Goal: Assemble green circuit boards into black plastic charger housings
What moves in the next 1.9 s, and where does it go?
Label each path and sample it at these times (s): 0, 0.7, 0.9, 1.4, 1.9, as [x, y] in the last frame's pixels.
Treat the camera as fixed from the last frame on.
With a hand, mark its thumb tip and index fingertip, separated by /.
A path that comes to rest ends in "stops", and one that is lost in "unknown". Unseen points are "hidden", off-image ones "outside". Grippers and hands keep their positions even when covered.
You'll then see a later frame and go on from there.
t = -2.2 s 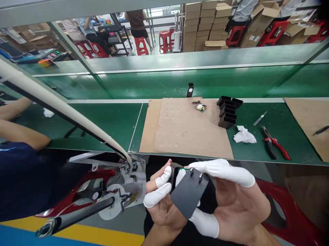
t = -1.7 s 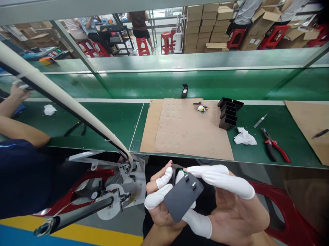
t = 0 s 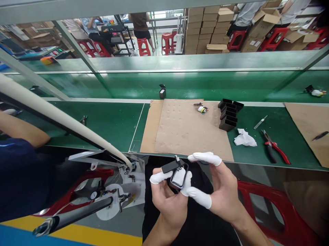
green circuit board with wired black plug cover: [176, 172] [187, 180] [185, 184] [190, 185] [190, 182]
left hand: [187, 175]/[173, 172] [196, 193]/[185, 175] [192, 194]/[181, 175] [193, 194]/[183, 175] [185, 184]/[186, 172]
right hand: [187, 186]/[195, 157] [197, 192]/[199, 189] [198, 213]/[201, 199] [196, 187]/[192, 176] [198, 183]/[195, 174]

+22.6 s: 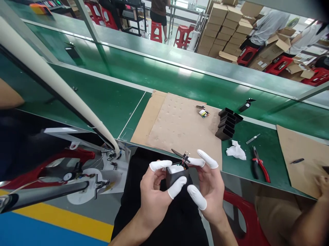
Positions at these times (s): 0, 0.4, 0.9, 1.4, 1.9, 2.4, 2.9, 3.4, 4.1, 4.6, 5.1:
black plastic charger housing: [176, 177] [175, 165] [176, 155] [180, 138] [177, 120] [179, 112] [177, 114] [177, 121] [179, 130] [179, 137] [179, 135]
green circuit board with wired black plug cover: [180, 163] [174, 150] [176, 141] [179, 128] [177, 114] [175, 107] [178, 109] [177, 115] [180, 124] [180, 130] [179, 128]
left hand: [183, 178]/[170, 165] [172, 172]/[170, 165] [175, 164]/[169, 152] [182, 142]/[174, 137] [177, 124]/[176, 121] [179, 119]/[177, 113] [176, 118]/[177, 116] [178, 126]/[176, 119] [160, 114]/[159, 120] stops
right hand: [186, 184]/[201, 153] [180, 172]/[185, 151] [182, 150]/[180, 143] [194, 129]/[190, 128] [200, 130]/[196, 130] [202, 130]/[197, 132] [200, 130]/[195, 130] [189, 129]/[189, 127] [181, 136]/[178, 134] [177, 141]/[177, 136] [176, 140]/[180, 134]

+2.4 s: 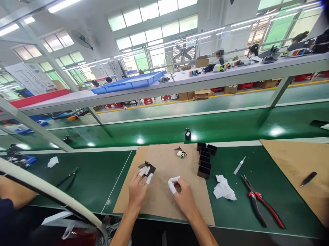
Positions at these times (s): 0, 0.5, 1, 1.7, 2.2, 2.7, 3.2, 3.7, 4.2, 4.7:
black plastic charger housing: [150, 169] [149, 171] [151, 177] [152, 187] [154, 195] [152, 194] [155, 205] [172, 191] [175, 195] [173, 190]
green circuit board with wired black plug cover: [145, 166] [150, 166] [150, 172] [152, 181] [154, 188] [151, 186] [153, 191] [164, 184] [175, 178] [170, 185]
left hand: [150, 176]/[149, 170] [148, 176]/[150, 172] [152, 183]/[150, 176] [138, 174]/[138, 180] [140, 175]/[140, 178] [140, 175]/[140, 179] [142, 173]/[141, 181] [146, 172]/[145, 178] [147, 171]/[146, 176] [145, 174]/[144, 178]
right hand: [170, 182]/[169, 185] [169, 182]/[167, 183] [160, 184]/[161, 181] [153, 194]/[154, 192] [152, 201]/[154, 195] [149, 201]/[154, 192] [153, 212]/[157, 202] [175, 199]/[174, 191] [178, 195]/[177, 187] [173, 200]/[170, 193]

